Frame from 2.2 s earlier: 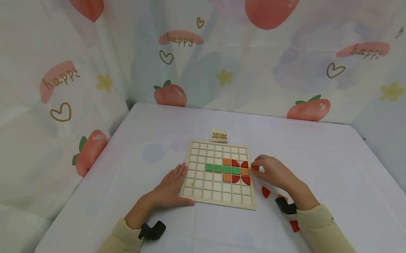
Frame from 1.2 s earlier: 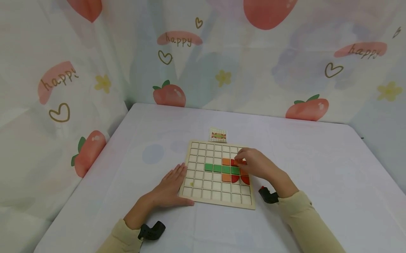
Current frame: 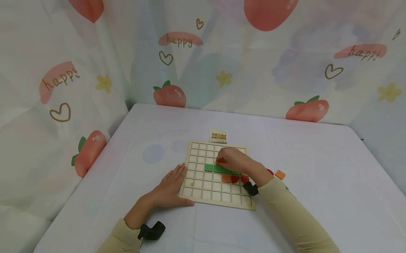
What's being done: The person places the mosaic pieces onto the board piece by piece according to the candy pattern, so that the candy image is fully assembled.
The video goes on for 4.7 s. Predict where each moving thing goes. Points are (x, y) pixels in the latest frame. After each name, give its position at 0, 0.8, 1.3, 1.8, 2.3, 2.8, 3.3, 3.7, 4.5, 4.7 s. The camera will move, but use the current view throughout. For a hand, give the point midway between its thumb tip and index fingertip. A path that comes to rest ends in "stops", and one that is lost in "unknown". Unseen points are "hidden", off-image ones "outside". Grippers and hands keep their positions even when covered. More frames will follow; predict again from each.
right hand: (224, 164) (223, 164) (223, 165) (224, 163) (237, 163) (251, 163) (263, 165) (274, 167) (283, 175) (284, 176)

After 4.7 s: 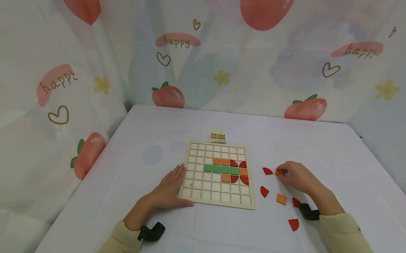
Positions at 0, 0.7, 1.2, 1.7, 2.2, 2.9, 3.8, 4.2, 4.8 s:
orange square tile: (279, 173) (277, 170) (266, 169) (256, 169) (249, 169) (238, 172) (224, 176) (220, 176) (218, 177)
right hand: (283, 175) (279, 171) (269, 171) (260, 171) (252, 172) (242, 175) (228, 179) (224, 179) (224, 181)

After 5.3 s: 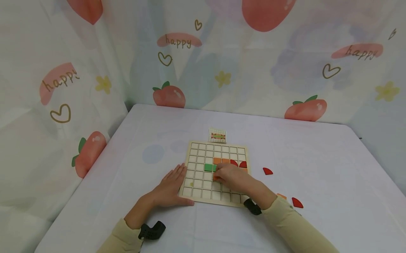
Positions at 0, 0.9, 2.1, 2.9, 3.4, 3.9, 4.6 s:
right hand: (223, 182) (232, 178) (257, 168) (269, 169) (271, 172) stops

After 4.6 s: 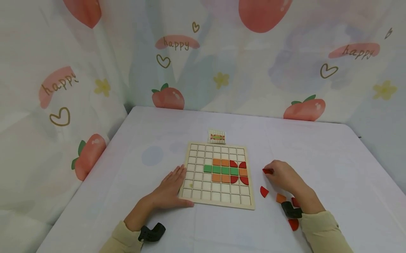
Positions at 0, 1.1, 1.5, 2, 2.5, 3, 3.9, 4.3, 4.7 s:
red quarter-circle tile: (268, 171) (245, 164) (237, 162) (230, 162) (223, 162) (216, 162) (209, 161) stops
right hand: (270, 174) (250, 166) (241, 165) (235, 164) (229, 164) (222, 164) (214, 163) stops

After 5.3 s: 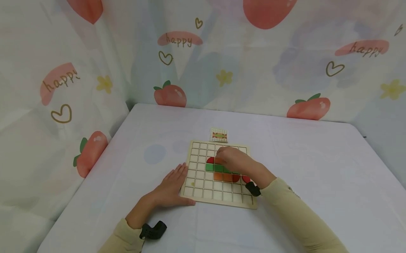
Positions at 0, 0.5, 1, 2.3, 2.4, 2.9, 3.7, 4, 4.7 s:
right hand: (226, 163) (234, 164) (242, 168) (267, 181) (269, 184) (271, 191) stops

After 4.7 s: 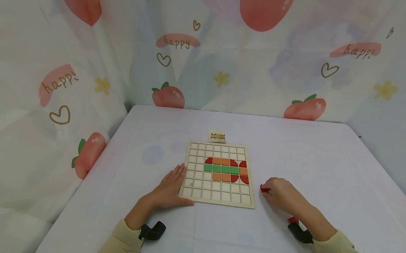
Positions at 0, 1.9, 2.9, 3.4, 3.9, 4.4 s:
red quarter-circle tile: (265, 189) (231, 174) (217, 175) (210, 175) stops
right hand: (268, 192) (235, 177) unknown

